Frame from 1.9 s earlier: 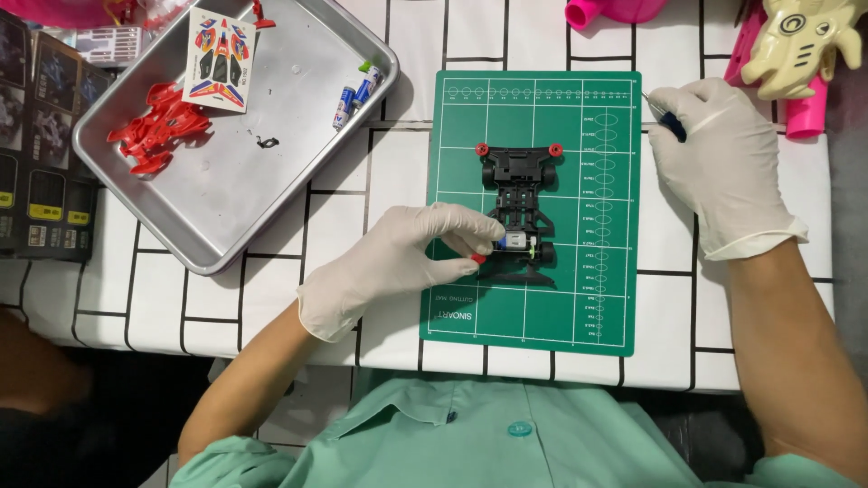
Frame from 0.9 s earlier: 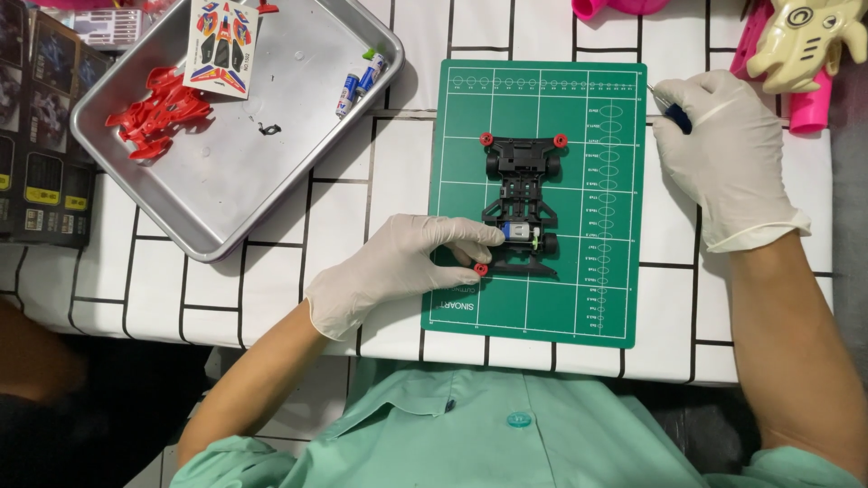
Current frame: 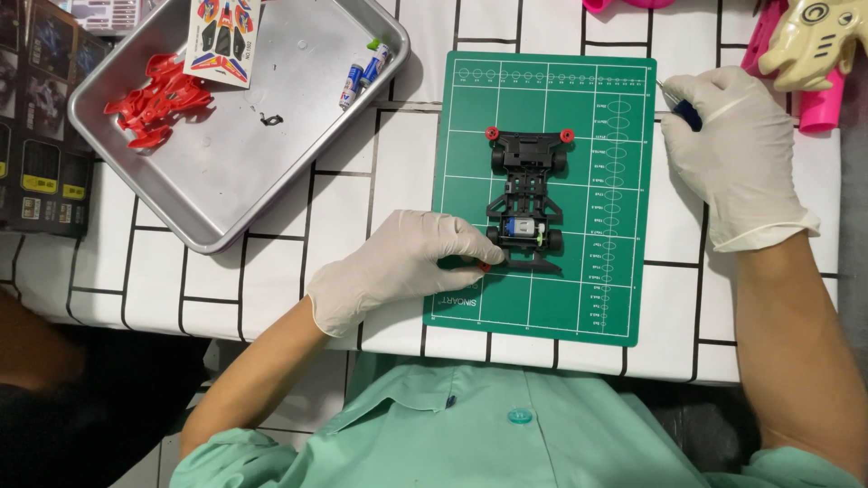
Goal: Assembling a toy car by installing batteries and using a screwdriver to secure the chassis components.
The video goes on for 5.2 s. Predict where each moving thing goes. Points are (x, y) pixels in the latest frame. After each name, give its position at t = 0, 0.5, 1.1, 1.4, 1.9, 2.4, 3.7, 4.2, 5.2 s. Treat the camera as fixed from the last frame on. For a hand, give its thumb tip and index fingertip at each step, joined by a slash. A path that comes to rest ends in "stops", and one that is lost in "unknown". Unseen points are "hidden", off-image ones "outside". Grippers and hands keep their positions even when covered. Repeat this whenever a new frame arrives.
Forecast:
white-backed sticker sheet: (222, 39) (222, 39) (222, 39) (222, 39) (221, 31) (253, 19) (311, 51) stops
red toy car body shell: (159, 102) (159, 102) (159, 102) (159, 102) (159, 102) (159, 102) (149, 124) (174, 125) (174, 125)
left hand: (482, 274)/(498, 261) (479, 279)/(494, 263) (481, 282)/(488, 261) (468, 255)/(457, 233) outside/(167, 7) (226, 9)/outside (188, 66)/(171, 74) (196, 80)/(205, 54) (253, 72)/(248, 55)

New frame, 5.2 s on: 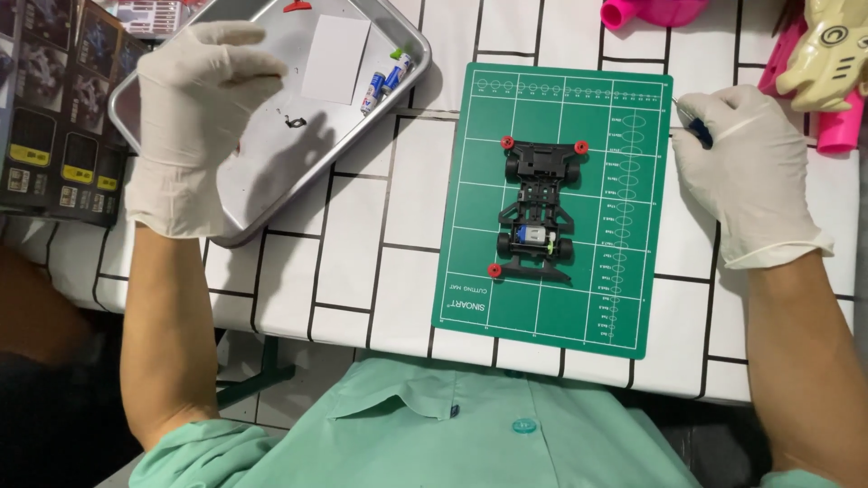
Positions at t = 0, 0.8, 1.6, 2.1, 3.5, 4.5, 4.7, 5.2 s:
left hand: (280, 78)/(276, 62) (522, 256)/(517, 247) (559, 281)/(616, 263) (553, 274)/(613, 261) (537, 191)/(559, 143) (276, 115)/(278, 104) (263, 113)/(282, 97) (409, 101)/(424, 39)

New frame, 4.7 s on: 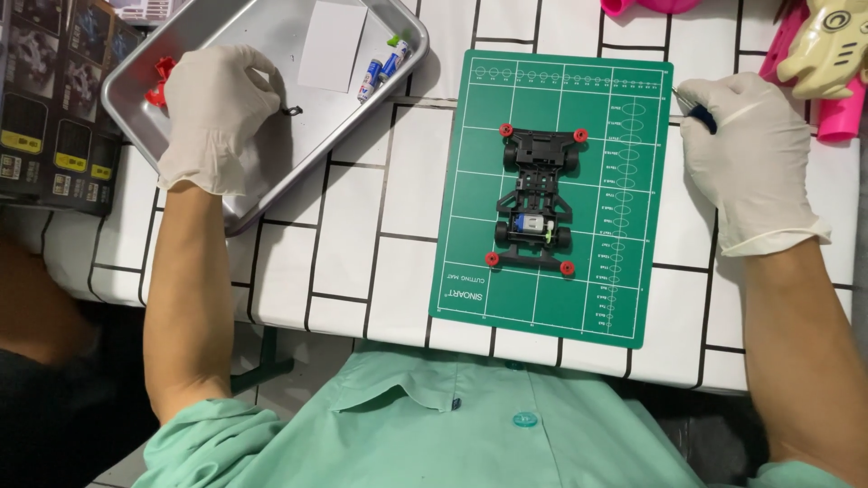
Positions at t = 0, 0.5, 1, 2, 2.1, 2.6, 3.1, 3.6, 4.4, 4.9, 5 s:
blue-handled screwdriver: (703, 117) (710, 111) (640, 156) (601, 183) (600, 183) (600, 181) (616, 167) (623, 171) (638, 155) (652, 119) (648, 120)
tiny silver screw: hidden hidden hidden (536, 172) (536, 172) (535, 176) (543, 177) (547, 179) (549, 171) (585, 131) (584, 132)
left hand: (258, 100)/(277, 84) (406, 85)/(420, 18) (520, 157)/(540, 79) (507, 165)/(552, 105) (510, 164)/(553, 108) (520, 181)/(553, 105) (532, 179)/(557, 101) (538, 183)/(558, 95) (536, 179)/(548, 93) (543, 180)/(562, 143) (543, 188)/(558, 149)
right hand: (696, 122)/(681, 104) (696, 112)/(698, 96) (607, 157)/(597, 128) (577, 187)/(565, 164) (577, 187)/(565, 164) (580, 189)/(564, 169) (582, 184)/(614, 133) (604, 187)/(649, 141) (624, 165)/(687, 92) (641, 119)/(688, 70) (638, 120)/(675, 72)

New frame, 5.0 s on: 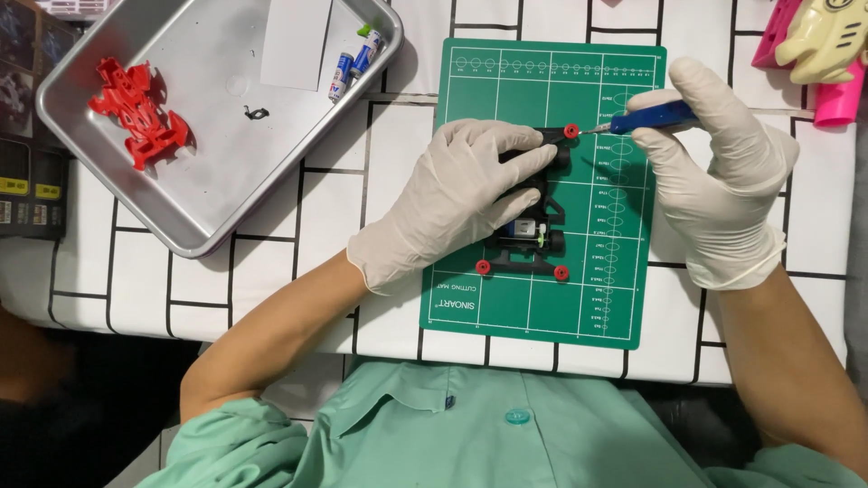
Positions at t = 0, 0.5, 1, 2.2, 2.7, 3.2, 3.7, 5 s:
blue-handled screwdriver: (648, 118) (633, 113) (621, 111) (613, 112) (609, 118) (598, 122) (597, 121) (592, 126)
left hand: (535, 189)/(550, 148) (538, 193)/(546, 146) (541, 193)/(544, 148) (565, 140)/(580, 131) (571, 141)/(576, 131) (569, 141)/(577, 134) stops
right hand: (637, 116)/(680, 67) (621, 115)/(656, 67) (616, 108)/(640, 60) (613, 106)/(620, 66) (623, 115)/(617, 71) (610, 113)/(603, 87) (602, 112)/(603, 89) (609, 118)/(598, 91)

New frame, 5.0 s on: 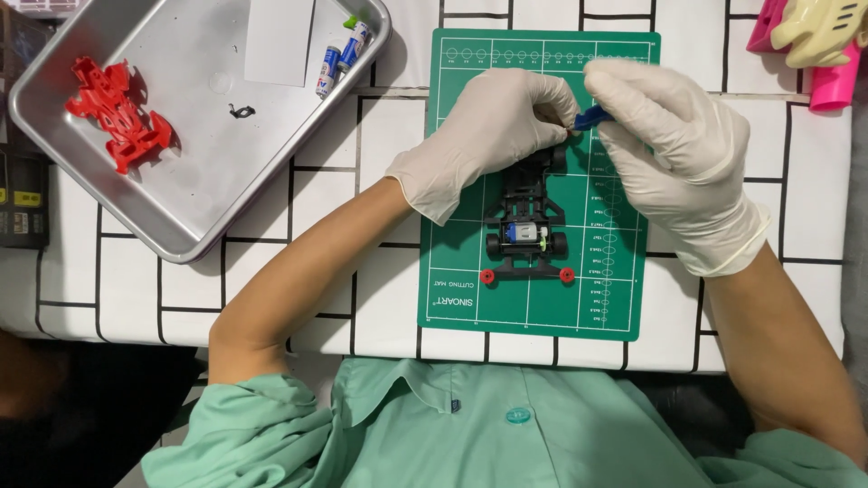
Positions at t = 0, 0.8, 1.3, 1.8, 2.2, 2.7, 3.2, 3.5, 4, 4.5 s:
blue-handled screwdriver: (591, 118) (595, 120) (602, 120) (615, 116) (678, 80) (709, 71) (713, 70) (711, 72) (671, 112) (608, 165)
left hand: (564, 137)/(570, 128) (563, 139)/(569, 131) (561, 138)/(570, 132) (564, 138)/(575, 134) (566, 137)/(582, 124) (469, 65)/(489, 45) (388, 41)/(407, 26) (369, 29)/(388, 13) (465, 110)/(498, 59) (499, 169)/(545, 93)
right hand: (608, 109)/(598, 82) (598, 119)/(599, 78) (582, 116)/(604, 75) (591, 112)/(622, 71) (664, 77)/(721, 14) (693, 68)/(757, 1) (700, 70)/(766, 7) (700, 68)/(765, 1) (660, 113)/(710, 61) (601, 169)/(618, 140)

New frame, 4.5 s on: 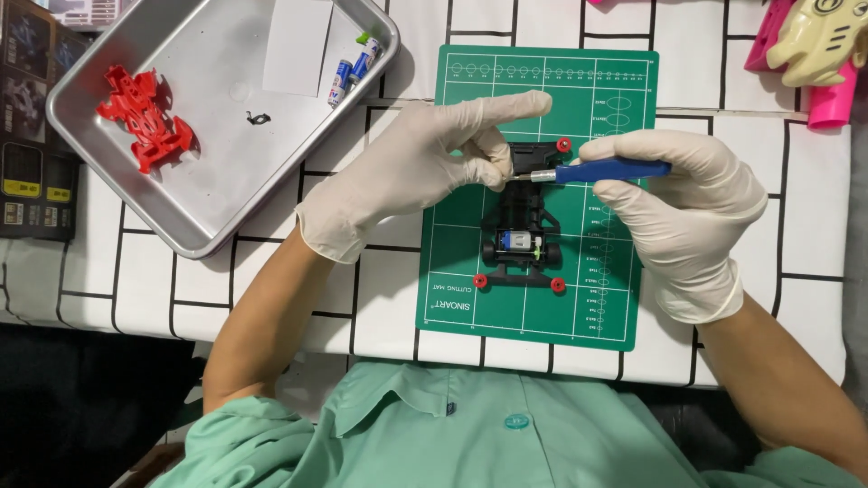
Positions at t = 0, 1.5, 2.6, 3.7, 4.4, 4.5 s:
blue-handled screwdriver: (599, 171) (531, 111) (499, 120) (493, 122) (493, 129) (494, 130)
tiny silver screw: (510, 178) (486, 136) (471, 147) hidden hidden hidden
left hand: (497, 174)/(540, 102) (477, 137)/(504, 53) (474, 139)/(488, 127) (483, 157)/(494, 138) stops
right hand: (593, 175)/(609, 148) (526, 115)/(542, 47) (503, 116)/(492, 77) (497, 118)/(481, 86) (497, 123)/(480, 94) (498, 128)/(487, 100)

